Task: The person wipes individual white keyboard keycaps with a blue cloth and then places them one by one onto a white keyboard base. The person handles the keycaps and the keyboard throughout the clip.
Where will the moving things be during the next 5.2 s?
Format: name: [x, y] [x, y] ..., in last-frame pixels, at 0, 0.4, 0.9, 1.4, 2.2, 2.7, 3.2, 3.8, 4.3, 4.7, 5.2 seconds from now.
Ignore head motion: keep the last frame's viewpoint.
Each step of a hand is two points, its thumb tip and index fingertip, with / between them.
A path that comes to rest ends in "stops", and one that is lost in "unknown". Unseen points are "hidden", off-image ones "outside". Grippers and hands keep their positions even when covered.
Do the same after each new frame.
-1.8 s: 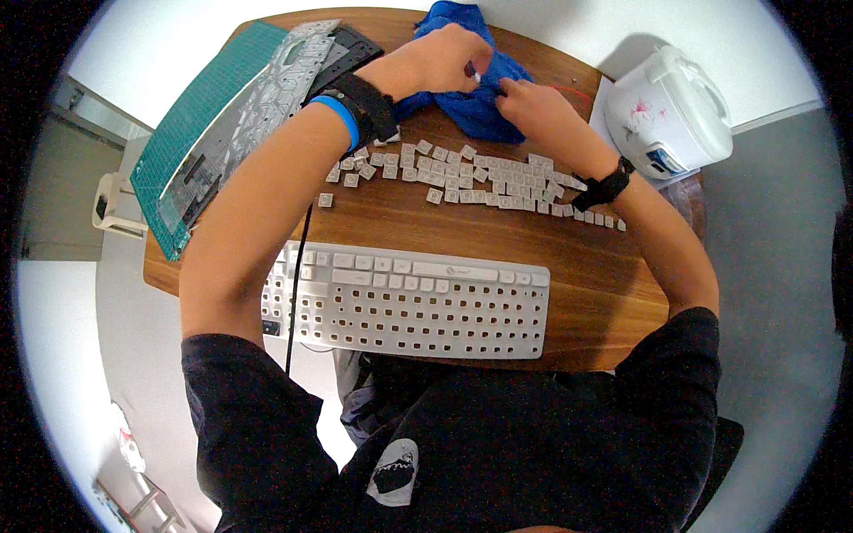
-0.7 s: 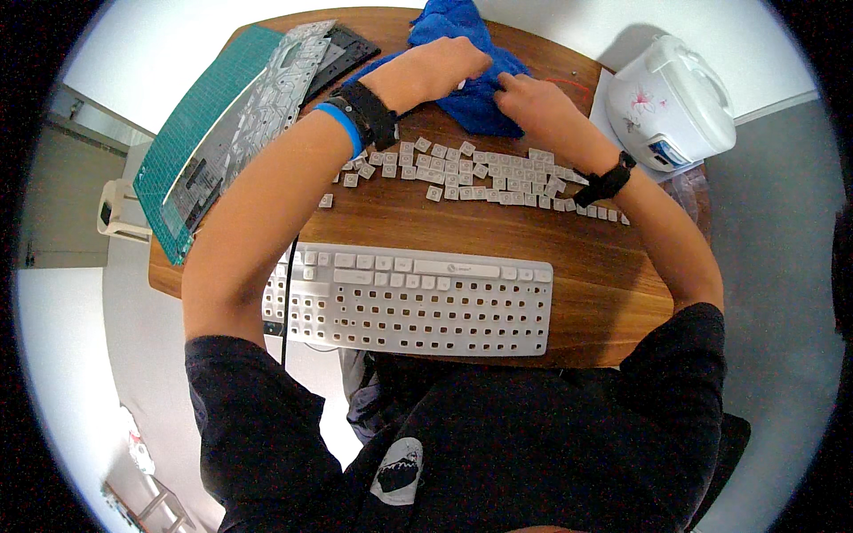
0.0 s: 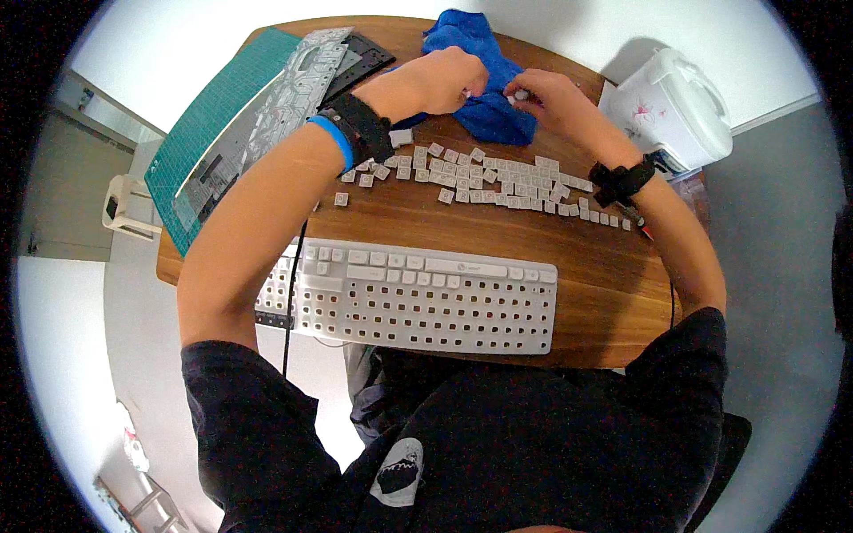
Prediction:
white keycap: [521, 95] [503, 89] [506, 97] [508, 105] [509, 105] [525, 110] [483, 266] [474, 279] stops
white keycap: [468, 93] [471, 90] [474, 85] [466, 89] hidden hidden [395, 259] [391, 270] stops
left hand: [460, 97]/[474, 92] [488, 104]/[484, 98] [468, 84]/[463, 80] [461, 88]/[456, 81] [458, 84]/[453, 80] [454, 79]/[449, 76] [382, 265]/[383, 252] [379, 277]/[380, 265] stops
right hand: [515, 103]/[505, 91] [494, 100]/[492, 80] [510, 100]/[505, 90] [509, 106]/[503, 94] [515, 104]/[520, 97] [528, 117]/[526, 103] [490, 277]/[477, 261] [482, 285]/[474, 270] [482, 291]/[483, 275] [486, 285]/[489, 281] [484, 283]/[481, 279]

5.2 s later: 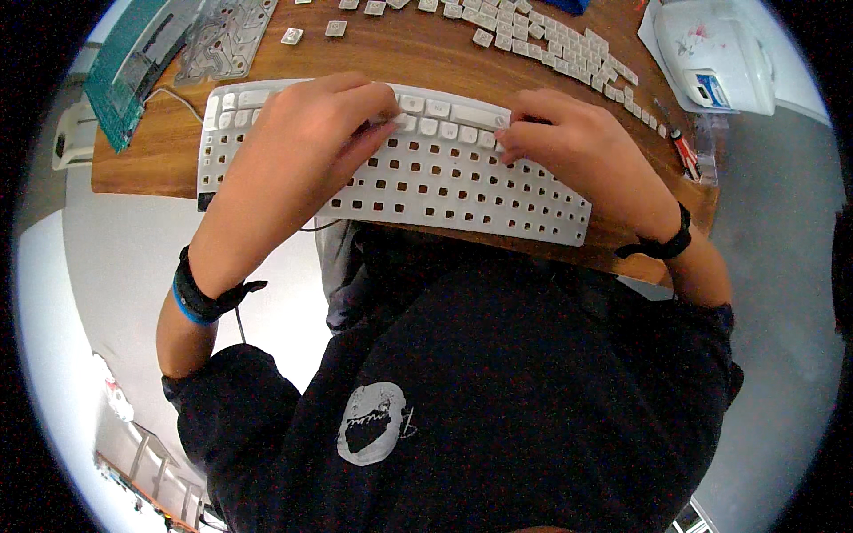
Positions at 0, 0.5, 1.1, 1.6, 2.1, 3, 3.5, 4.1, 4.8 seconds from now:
white keycap: [399, 120] [396, 121] [442, 114] [439, 122] [437, 121] [434, 121] hidden hidden hidden
left hand: [384, 129]/[381, 114] [380, 131]/[377, 116] [419, 128]/[424, 105] [424, 129]/[423, 111] [422, 131]/[426, 114] [425, 125]/[419, 111] [380, 133]/[399, 104] [380, 134]/[401, 106] [394, 125]/[392, 107]
right hand: [520, 151]/[517, 144] [529, 154]/[521, 144] [494, 116]/[482, 81] [515, 138]/[512, 112] [519, 152]/[514, 134] [524, 148]/[503, 133] [516, 156]/[508, 136] [517, 156]/[518, 137] [516, 149]/[516, 135]

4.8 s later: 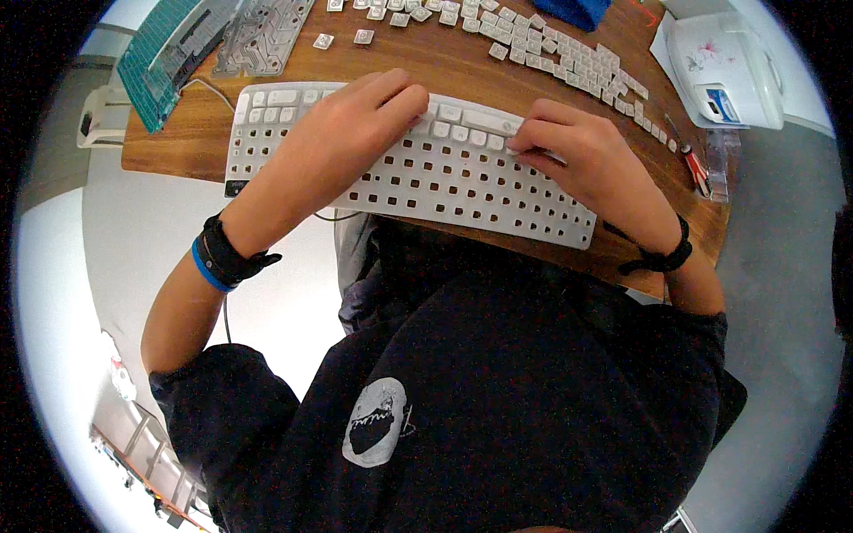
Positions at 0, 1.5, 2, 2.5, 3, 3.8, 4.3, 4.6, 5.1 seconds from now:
white keycap: hidden [445, 126] [472, 133] [530, 128] [528, 152] stops
left hand: [409, 128]/[408, 111] [431, 132]/[435, 115] [436, 154]/[439, 126] [408, 141]/[419, 123] [403, 142]/[414, 125] [402, 146]/[414, 125] [403, 142]/[415, 122] [406, 145]/[412, 126] [433, 148]/[435, 125]
right hand: [524, 157]/[524, 143] [498, 147]/[497, 113] [487, 148]/[472, 119] [533, 137]/[530, 112] [535, 163]/[540, 143] [536, 167]/[542, 153] [534, 157]/[544, 153] [552, 174]/[531, 158] [534, 177]/[508, 125]

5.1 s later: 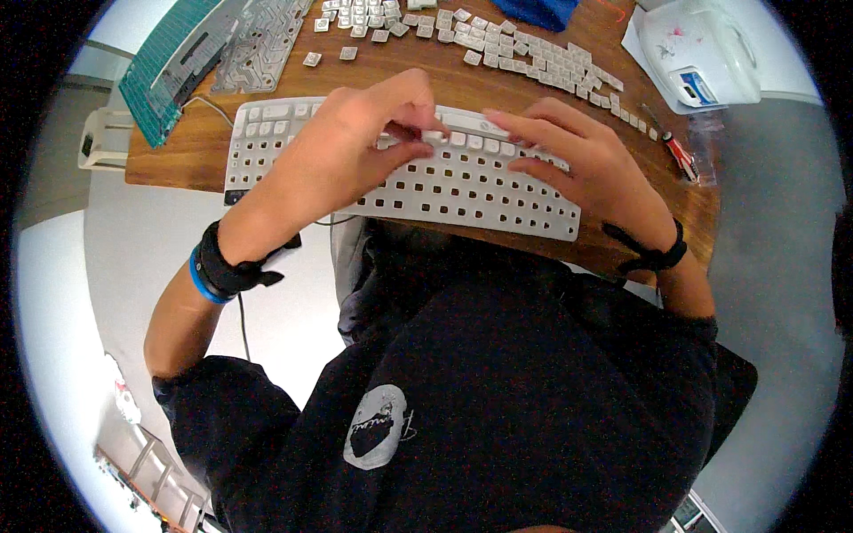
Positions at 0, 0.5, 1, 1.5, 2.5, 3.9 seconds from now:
white keycap: [432, 136] [454, 137] [541, 134] [526, 153] [518, 154] [498, 154]
left hand: [421, 149]/[421, 126] [443, 177]/[446, 127] [423, 157]/[437, 134] [422, 156]/[436, 136] [424, 155]/[436, 136] outside
right hand: [517, 169]/[487, 121] [471, 170]/[461, 150] [542, 146]/[531, 126] [533, 165]/[532, 146] [527, 159]/[530, 151] [576, 41]/[561, 16]

